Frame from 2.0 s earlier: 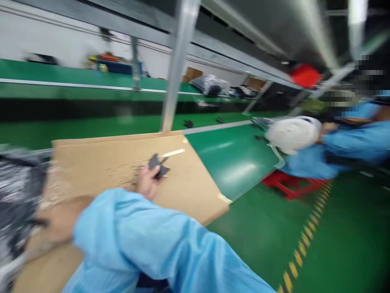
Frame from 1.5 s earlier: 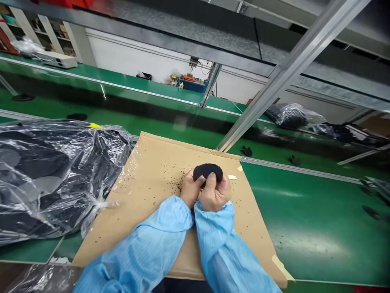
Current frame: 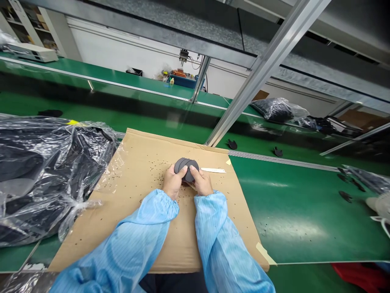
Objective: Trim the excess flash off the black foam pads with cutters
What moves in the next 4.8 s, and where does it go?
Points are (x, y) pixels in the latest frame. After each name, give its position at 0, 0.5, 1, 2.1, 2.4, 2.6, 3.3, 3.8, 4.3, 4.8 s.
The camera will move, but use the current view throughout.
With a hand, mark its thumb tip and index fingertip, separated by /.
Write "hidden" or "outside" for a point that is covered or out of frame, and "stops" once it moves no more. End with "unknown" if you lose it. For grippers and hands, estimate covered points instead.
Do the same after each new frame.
curved black plastic part: (184, 168) (181, 165) (181, 165) (169, 159) (171, 159) (170, 160) (171, 159) (170, 160) (176, 158) (171, 164)
round black foam pad: (190, 169) (183, 164) (182, 164) (169, 158) (171, 159) (170, 159) (170, 159) (169, 160) (175, 158) (171, 162)
cutters with cream handles: (190, 186) hidden hidden (193, 162) (185, 165) (184, 165) (184, 166) (185, 166) (187, 170) (183, 169)
left hand: (187, 165)/(184, 162) (182, 162)/(183, 165) (184, 162)/(182, 162) (168, 157)/(169, 160) (169, 157)/(170, 161) (170, 157)/(169, 161) (170, 156)/(168, 161) (172, 158)/(168, 160) (177, 159)/(174, 158) (171, 160)/(171, 162)
right hand: (190, 166)/(188, 176) (188, 171)/(184, 165) (191, 168)/(186, 164) (190, 167)/(191, 157) (182, 170)/(186, 160) (182, 170)/(185, 160) (182, 169)/(185, 161) (184, 168)/(185, 162) (186, 172)/(185, 163) (182, 172)/(182, 165)

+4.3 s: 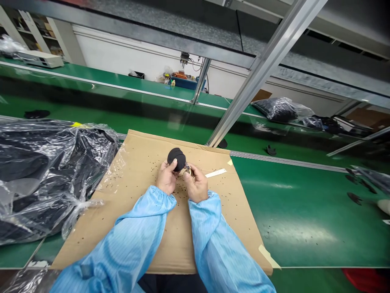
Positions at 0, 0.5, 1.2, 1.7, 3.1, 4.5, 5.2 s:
curved black plastic part: (177, 159) (172, 164) (173, 166) (175, 170) (183, 167) (139, 127) (139, 127)
round black foam pad: (175, 159) (172, 163) (173, 166) (175, 169) (183, 167) (139, 126) (139, 126)
left hand: (177, 159)/(174, 159) (172, 161)/(172, 162) (173, 163)/(174, 159) (174, 167)/(176, 162) (184, 165)/(180, 160) (195, 188)/(193, 190) (190, 186)/(190, 179)
right hand: (186, 172)/(185, 164) (182, 172)/(183, 165) (183, 176)/(181, 170) (185, 179)/(188, 184) (189, 167)/(187, 165) (194, 166)/(191, 175) (171, 179)/(171, 190)

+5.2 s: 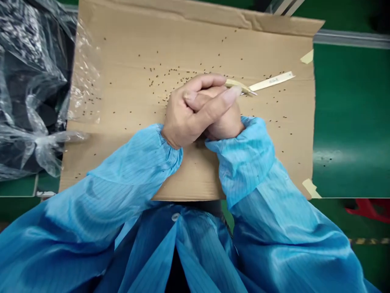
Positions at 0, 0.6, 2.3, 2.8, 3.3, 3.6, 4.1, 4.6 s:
left hand: (239, 94)/(229, 85) (234, 78)/(230, 94) (225, 80)/(228, 92) (229, 85)/(225, 83) (230, 86)/(225, 85) (229, 86)/(226, 83) (229, 87)/(225, 77) (227, 87)/(225, 83)
right hand: (185, 89)/(186, 112) (185, 90)/(185, 100) (186, 86)/(187, 99) (181, 92)/(185, 116) (184, 87)/(189, 116) (183, 85)/(189, 116) (184, 88)/(186, 114) (185, 88)/(185, 113)

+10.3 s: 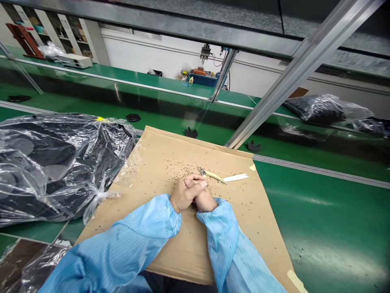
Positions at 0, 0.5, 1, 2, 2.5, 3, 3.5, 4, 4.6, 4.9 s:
cutters with cream handles: (210, 174) (210, 174) (210, 174) (210, 174) (208, 178) (209, 170) (197, 176) (198, 178) (201, 177) (194, 182)
curved black plastic part: (191, 133) (191, 133) (191, 133) (182, 127) (192, 172) (185, 166) (187, 169) (186, 169) (187, 169) (186, 175)
left hand: (205, 183)/(205, 180) (205, 183)/(205, 180) (205, 182)/(204, 180) (186, 164)/(188, 167) (195, 175)/(190, 166) (184, 164)/(183, 165) (185, 165)/(185, 166) (185, 165)/(183, 165) (184, 163)/(181, 161) (184, 165)/(186, 164)
right hand: (184, 179)/(185, 191) (184, 179)/(184, 190) (186, 179)/(189, 190) (188, 127)/(188, 130) (210, 180)/(218, 166) (209, 175)/(210, 164) (196, 181)/(197, 170) (198, 180)/(196, 174) (198, 180)/(197, 172) (191, 187)/(190, 177)

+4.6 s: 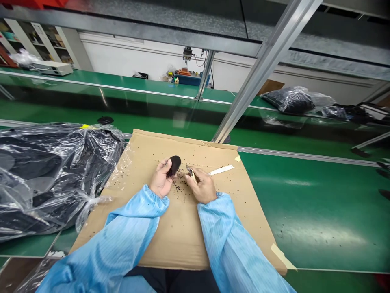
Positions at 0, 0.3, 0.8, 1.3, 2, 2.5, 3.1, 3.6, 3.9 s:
cutters with cream handles: (190, 173) (184, 178) (183, 179) (183, 181) (188, 176) (189, 181) stops
curved black plastic part: (173, 165) (172, 170) (174, 172) (176, 174) (175, 162) (167, 161) (170, 162) (170, 164) (177, 166)
round black foam pad: hidden hidden hidden hidden hidden hidden (94, 192) (185, 163) (190, 166)
left hand: (173, 161)/(170, 159) (173, 163)/(175, 162) (178, 163)/(176, 163) (177, 164)/(176, 164) (174, 161)/(167, 159) (177, 162)/(175, 161) (180, 164)/(179, 164) (177, 163)/(178, 161) (183, 166)/(183, 162)
right hand: (187, 175)/(186, 168) (181, 182)/(180, 174) (181, 183)/(179, 175) (184, 183)/(180, 176) (189, 176)/(193, 166) (102, 187)/(96, 182) (90, 192)/(88, 191) (184, 165)/(190, 165) (194, 162)/(197, 164)

